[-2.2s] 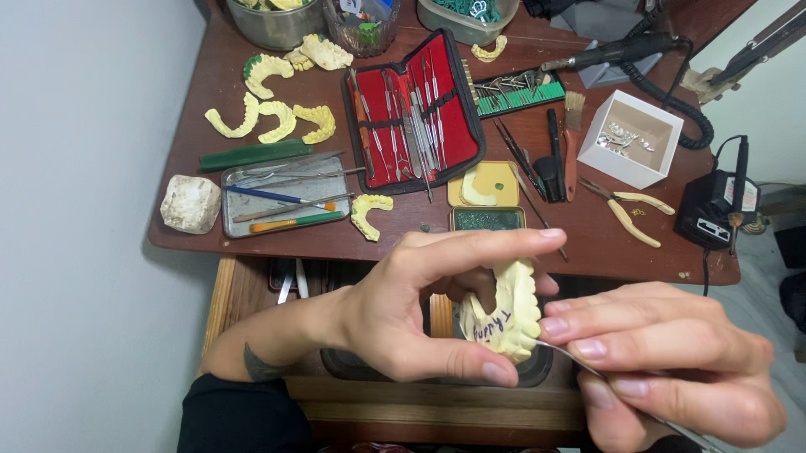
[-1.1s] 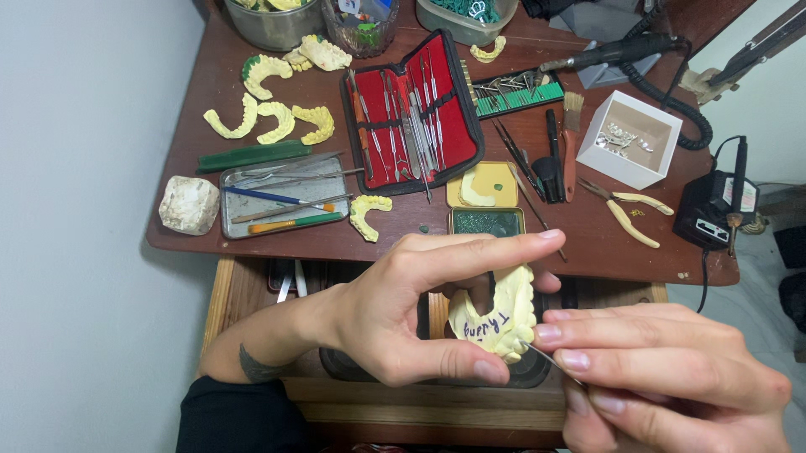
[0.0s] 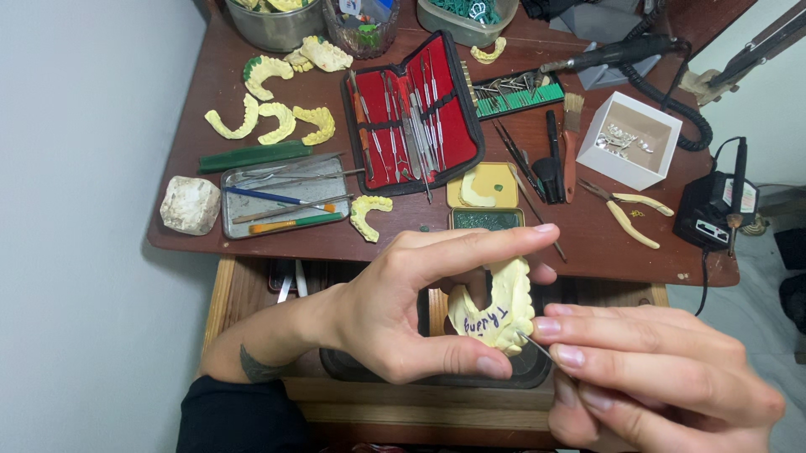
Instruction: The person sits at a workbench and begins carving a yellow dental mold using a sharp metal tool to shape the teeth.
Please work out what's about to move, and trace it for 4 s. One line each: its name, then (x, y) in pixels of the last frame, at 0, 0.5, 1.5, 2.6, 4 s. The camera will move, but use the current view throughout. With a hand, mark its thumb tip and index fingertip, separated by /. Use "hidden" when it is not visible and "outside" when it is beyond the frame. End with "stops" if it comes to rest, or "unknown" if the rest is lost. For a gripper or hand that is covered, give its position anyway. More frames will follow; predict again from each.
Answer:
yellow dental mold with handwriting: (500, 313) (499, 312) (500, 293) stops
metal carving tool: (574, 380) (574, 380) (611, 392) stops
left hand: (502, 374)/(542, 230) (503, 371)/(543, 229) (516, 366)/(508, 235) (528, 366)/(499, 241) (528, 361)/(499, 243)
right hand: (552, 418)/(585, 395) (554, 415)/(583, 396) (579, 420)/(617, 384) (567, 392)/(612, 380) (565, 412)/(600, 384)

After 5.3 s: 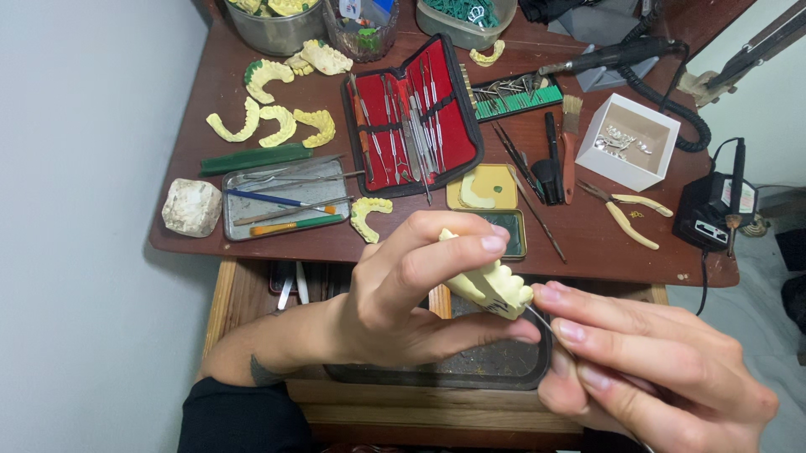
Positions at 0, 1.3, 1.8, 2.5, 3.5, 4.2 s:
yellow dental mold with handwriting: (491, 283) (490, 282) (490, 285) (503, 311) (502, 314) (495, 307)
metal carving tool: (587, 377) (587, 371) (593, 379) (633, 403) (590, 400) (597, 390)
left hand: (530, 333)/(484, 249) (531, 335)/(482, 246) (531, 336)/(481, 247) (507, 377)/(537, 232) (513, 386)/(519, 264) (526, 382)/(489, 266)
right hand: (547, 382)/(580, 375) (555, 374)/(583, 357) (544, 383)/(586, 375) (598, 387)/(647, 396) (568, 403)/(597, 398) (560, 418)/(599, 391)

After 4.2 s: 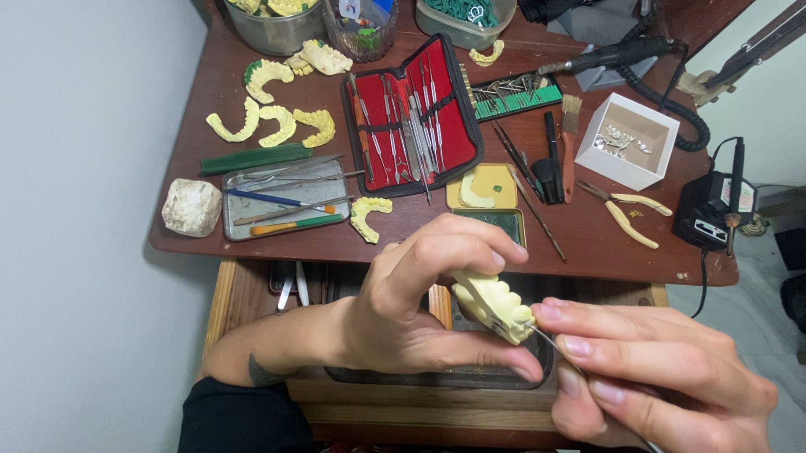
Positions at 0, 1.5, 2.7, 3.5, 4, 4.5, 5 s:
metal carving tool: (597, 390) (597, 392) (599, 392) (597, 385) (594, 388) (591, 385) (622, 394)
left hand: (526, 382)/(489, 266) (526, 380)/(492, 269) (529, 376)/(489, 268) (530, 374)/(489, 266) (529, 379)/(492, 269) (532, 373)/(491, 268) (521, 388)/(506, 262)
right hand: (560, 418)/(598, 391) (558, 413)/(594, 390) (564, 411)/(595, 388) (587, 387)/(579, 340) (593, 397)/(583, 350) (584, 387)/(573, 343) (584, 385)/(627, 392)

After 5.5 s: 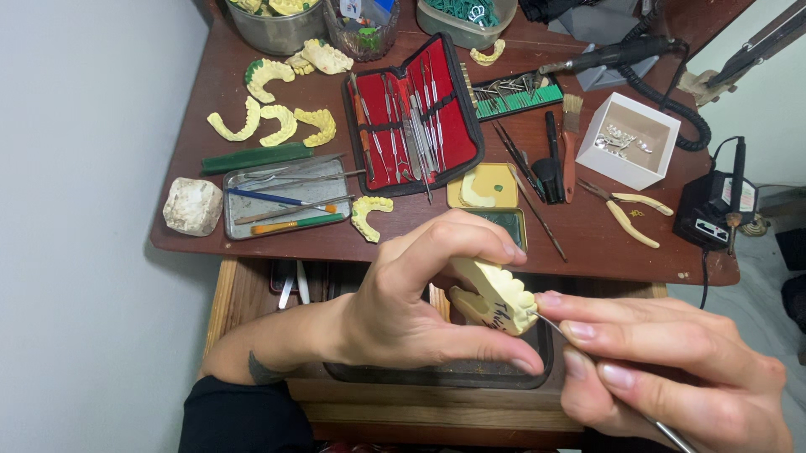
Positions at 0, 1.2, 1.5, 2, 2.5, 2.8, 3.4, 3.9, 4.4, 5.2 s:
yellow dental mold with handwriting: (496, 296) (495, 298) (498, 301) (501, 360) (507, 322) (507, 323) (506, 326) (525, 310) (497, 300) (496, 304)
metal carving tool: (616, 385) (609, 385) (611, 384) (616, 420) (647, 391) (635, 390) (627, 399) (648, 392) (658, 389) (641, 391)
left hand: (524, 372)/(506, 256) (530, 372)/(502, 258) (525, 377)/(508, 258) (515, 448)/(521, 319) (501, 372)/(558, 262) (493, 370)/(561, 257) (489, 369)/(561, 267) (492, 352)/(561, 245) (456, 272)/(568, 264) (456, 278)/(564, 267)
right hand: (557, 377)/(612, 377) (555, 383)/(602, 373) (552, 384)/(614, 382) (650, 435)/(640, 429) (597, 362)/(642, 378) (595, 386)/(637, 385) (593, 388)/(631, 391) (609, 377)/(654, 384) (616, 364)/(639, 346) (597, 383)/(663, 393)

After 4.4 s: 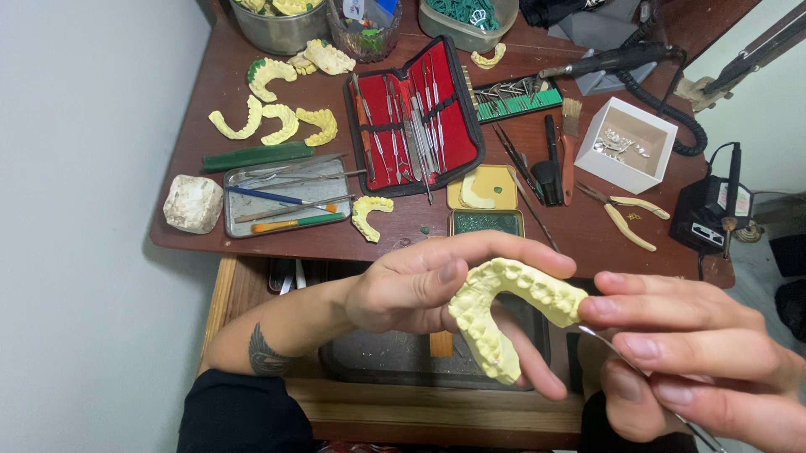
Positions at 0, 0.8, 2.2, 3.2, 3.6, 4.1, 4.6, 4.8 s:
yellow dental mold with handwriting: (499, 299) (498, 304) (503, 320) (512, 310) (349, 143) (390, 134) (389, 150) (394, 136)
metal carving tool: (656, 390) (640, 391) (638, 383) (642, 379) (534, 200) hidden hidden hidden
left hand: (459, 271)/(568, 265) (458, 277)/(565, 268) (460, 306)/(546, 271) (472, 362)/(526, 268) (353, 214)/(309, 55) (395, 184)/(369, 43) (421, 205)/(365, 113) (424, 186)/(371, 98)
right hand: (615, 364)/(638, 347) (597, 383)/(662, 393) (589, 357)/(657, 375) (600, 362)/(668, 372) (480, 152)/(485, 137) (389, 99)/(414, 111) (518, 98)/(514, 72) (670, 145)/(686, 138)

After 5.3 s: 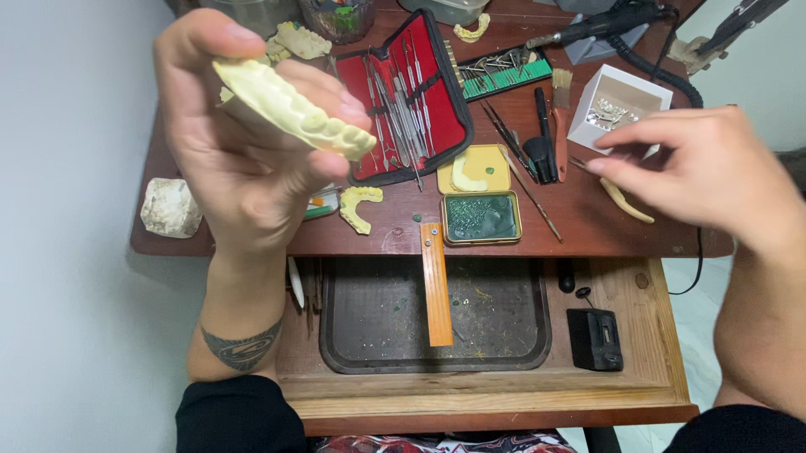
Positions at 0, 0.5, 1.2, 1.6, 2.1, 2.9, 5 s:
yellow dental mold with handwriting: (292, 111) (181, 81) (239, 97) (276, 109) (305, 125) (350, 118) hidden
small green wax piece: (417, 218) hidden hidden (461, 228) hidden hidden hidden
left hand: (341, 166)/(252, 61) (244, 129)/(119, 29) (310, 152)/(186, 48) (345, 165)/(227, 58) (373, 184)/(260, 77) (404, 175)/(312, 70) unknown
right hand: (596, 169)/(605, 152) (421, 222)/(414, 213) (423, 198)/(423, 192) (463, 231)/(475, 216) (451, 213)/(447, 204) (417, 212)/(419, 210) (464, 279)/(449, 273)

